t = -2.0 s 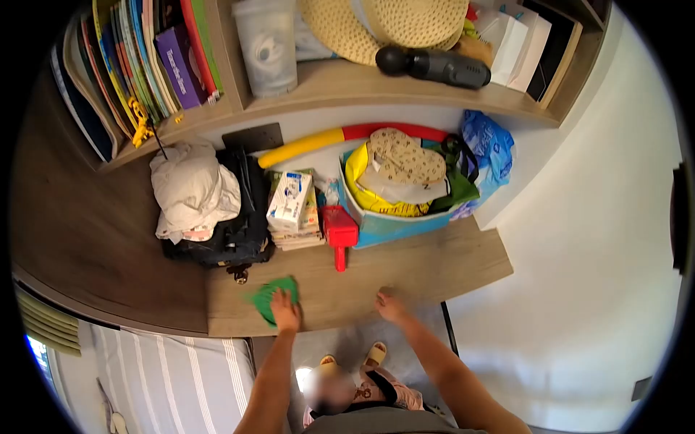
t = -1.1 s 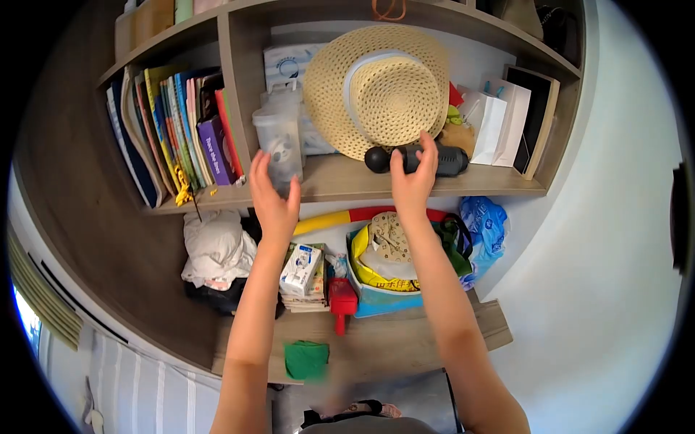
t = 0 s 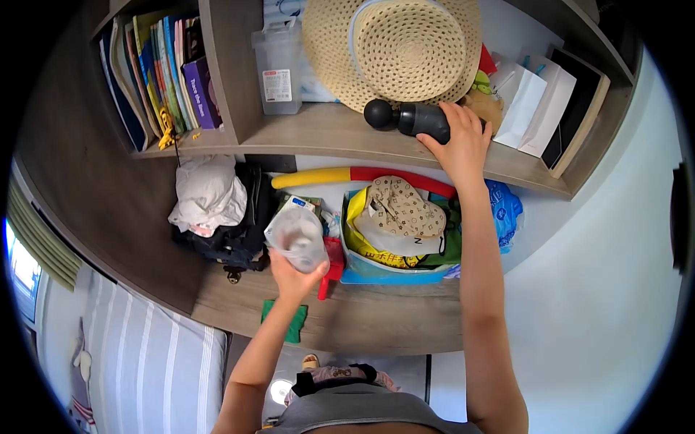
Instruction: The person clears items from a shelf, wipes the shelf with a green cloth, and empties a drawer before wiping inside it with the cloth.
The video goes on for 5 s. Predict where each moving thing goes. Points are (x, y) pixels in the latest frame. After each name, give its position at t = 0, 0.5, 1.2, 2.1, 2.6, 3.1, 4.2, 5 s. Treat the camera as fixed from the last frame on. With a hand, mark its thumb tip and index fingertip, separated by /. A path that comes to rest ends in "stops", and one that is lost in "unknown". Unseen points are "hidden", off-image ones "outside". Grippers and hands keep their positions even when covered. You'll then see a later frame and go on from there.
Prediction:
clear round plastic cup: (298, 239) (290, 280) (296, 283) stops
black massage gun: (419, 120) (419, 121) (436, 139) (491, 275) (485, 294) (488, 322) (468, 315) (482, 313)
straw hat: (396, 46) (396, 46) (398, 66) (302, 115) (382, 261) (455, 215) (479, 214) (479, 214)
white vase with red flags: (486, 62) (486, 62) (486, 62) (486, 62) (486, 62) (486, 62) (486, 62) (413, 82)
left hand: (326, 264)/(284, 233) (304, 291)/(284, 275) (387, 106)/(349, 64) (256, 180)/(248, 163) (341, 261)/(337, 253) (432, 264)/(442, 236) (394, 269)/(404, 261) (307, 91)/(261, 65)
right hand: (424, 137)/(444, 104) (429, 140)/(443, 105) (458, 166)/(459, 122) (476, 281)/(510, 264) (467, 304)/(493, 291) (488, 320)/(495, 323) (467, 301)/(482, 297) (414, 71)/(445, 63)

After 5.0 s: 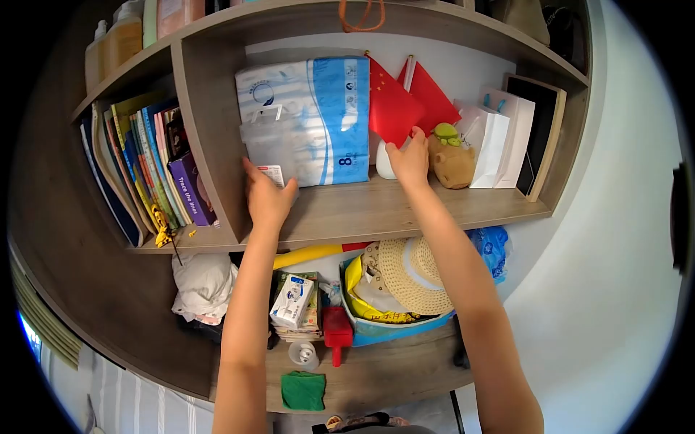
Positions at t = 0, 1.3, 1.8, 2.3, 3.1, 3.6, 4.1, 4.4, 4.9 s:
clear plastic box with white handle: (269, 152) (368, 315) (412, 352) (407, 350) (413, 350) stops
white vase with red flags: (389, 154) (439, 346) (438, 358) (450, 352) (454, 345) stops
brown plush toy with green turtle: (452, 159) (452, 159) (452, 159) (452, 159) (452, 159) (416, 171) (410, 173) (412, 172) (381, 273)
white Dior paper bag: (485, 146) (485, 146) (485, 146) (485, 146) (485, 146) (485, 146) (478, 144) (475, 146) (503, 218)
left hand: (293, 181)/(245, 159) (386, 351)/(358, 312) (406, 370)/(393, 349) (405, 367)/(394, 346) (407, 236)/(414, 220) (432, 210)/(411, 157) (426, 206)/(403, 164) (426, 204)/(405, 161) (392, 319)/(358, 288)
right hand: (388, 143)/(414, 128) (437, 343)/(446, 312) (434, 355)/(439, 345) (448, 351)/(462, 338) (473, 209)/(486, 191) (433, 182)/(445, 159) (483, 154)/(506, 141) (481, 157)/(500, 151) (539, 238)/(541, 234)

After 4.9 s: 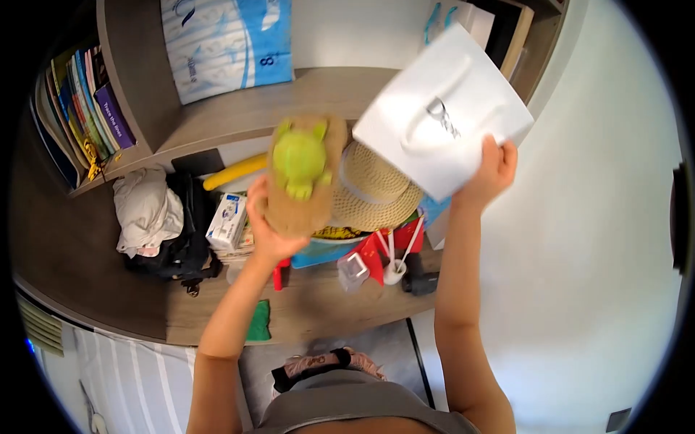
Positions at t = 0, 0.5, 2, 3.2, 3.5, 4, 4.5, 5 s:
green cloth: (258, 321) (258, 321) (258, 321) (258, 321) (258, 321) (258, 321) (250, 324) (225, 297)
brown plush toy with green turtle: (302, 176) (294, 304) (295, 294) stops
white Dior paper bag: (442, 114) (338, 293) (324, 290) stops
large blue and white tissue pack: (230, 46) (230, 46) (230, 46) (190, 184) (152, 289) (162, 306) stops
left hand: (311, 226)/(267, 188) (293, 320)/(280, 300) (212, 111)/(195, 90) (148, 278)/(124, 221) (159, 341)/(140, 315) (167, 338)/(151, 329) (191, 343)/(182, 334) (215, 302)/(212, 284)
right hand: (488, 139)/(490, 136) (350, 300)/(352, 302) (295, 16)/(302, 38) (270, 186)/(278, 153) (188, 291)/(186, 263) (203, 315)/(198, 293) (251, 322)/(255, 309) (204, 296)/(198, 271)

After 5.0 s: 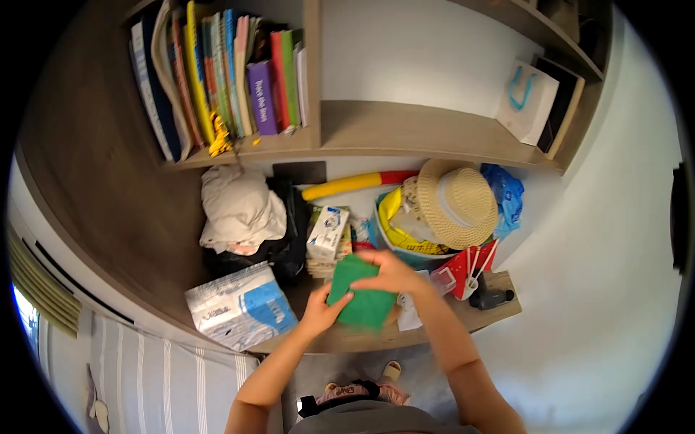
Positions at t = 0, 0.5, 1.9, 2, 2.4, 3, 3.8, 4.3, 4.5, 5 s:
green cloth: (363, 293) (396, 130) (481, 126) (489, 133) (349, 131) (458, 126) (489, 131) (505, 124) (510, 130) (531, 159)
pale pink paper bag with blue handles: (527, 102) (527, 102) (527, 102) (527, 102) (527, 102) (528, 103) (559, 112) (597, 181) (599, 191) (598, 181)
left hand: (351, 298)/(348, 281) (383, 123)/(382, 94) (505, 132)/(488, 120) (513, 142)/(499, 128) (365, 136)/(352, 120) (468, 135)/(460, 122) (497, 139)/(493, 128) (517, 132)/(509, 121) (522, 139)/(512, 126) (543, 172)/(534, 153)
right hand: (355, 288)/(347, 266) (476, 129)/(478, 122) (522, 140)/(521, 142) (523, 139)/(521, 143) (523, 140)/(521, 145) (532, 130)/(543, 123) (564, 138)/(584, 135) (596, 206)/(614, 201) (598, 215)/(615, 213) (596, 201)/(610, 204)

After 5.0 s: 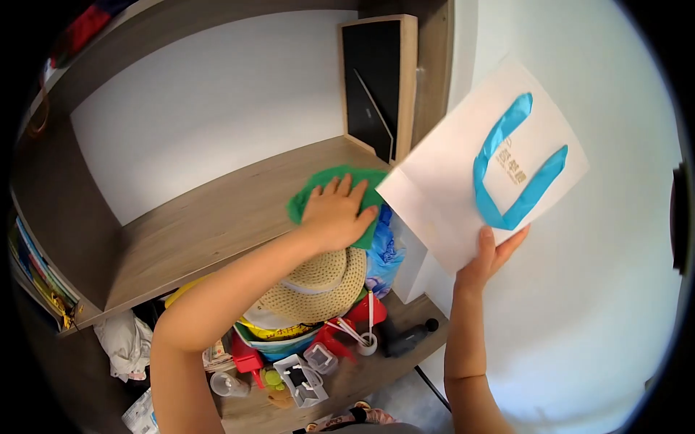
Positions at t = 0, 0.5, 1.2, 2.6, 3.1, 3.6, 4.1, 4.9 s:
green cloth: (339, 202) (142, 234) (176, 207) (204, 249) (166, 267) (253, 183) (372, 184) (116, 298)
pale pink paper bag with blue handles: (491, 174) (334, 102) (335, 100) (340, 105) stops
left hand: (373, 210)/(357, 180) (161, 228)/(148, 219) (197, 205)/(190, 190) (234, 260)/(223, 227) (198, 268)/(184, 242) (285, 177)/(267, 166) (402, 199)/(398, 167) (140, 304)/(120, 288)
right hand: (487, 226)/(523, 208) (334, 131)/(354, 96) (344, 127)/(360, 102) (302, 184)/(301, 174) (332, 154)/(328, 140) (372, 185)/(371, 172) (414, 201)/(419, 176) (291, 268)/(295, 242)

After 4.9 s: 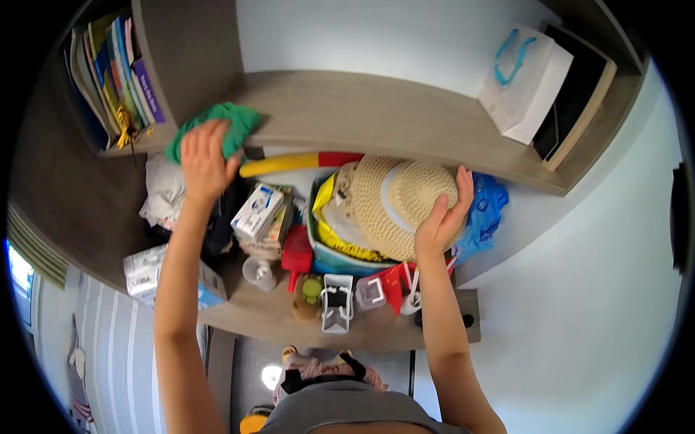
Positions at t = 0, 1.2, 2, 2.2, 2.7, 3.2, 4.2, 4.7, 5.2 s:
green cloth: (217, 128) (241, 304) stops
clear plastic box with white handle: (369, 293) (369, 293) (369, 293) (369, 293) (369, 293) (369, 293) (369, 296) (354, 291) (342, 296)
white vase with red flags: (410, 303) (410, 303) (410, 303) (410, 303) (410, 303) (410, 303) (413, 302) (413, 308) (404, 316)
white Dior paper bag: (337, 303) (337, 303) (346, 309) (396, 267) (488, 83) (488, 76) (487, 100) stops
left hand: (238, 149)/(226, 121) (256, 306)/(251, 287) (307, 320)/(314, 279) (325, 277)/(332, 213) (427, 190)/(444, 147) (424, 191)/(443, 148) (372, 311)/(373, 278) (357, 309)/(351, 272) (332, 311)/(342, 278)
right hand: (443, 195)/(461, 173) (323, 325)/(358, 323) (353, 338)/(379, 321) (354, 324)/(403, 290) (469, 126)/(511, 135) (466, 108)/(499, 127) (405, 305)/(423, 294) (403, 310)/(422, 302) (397, 310)/(419, 306)

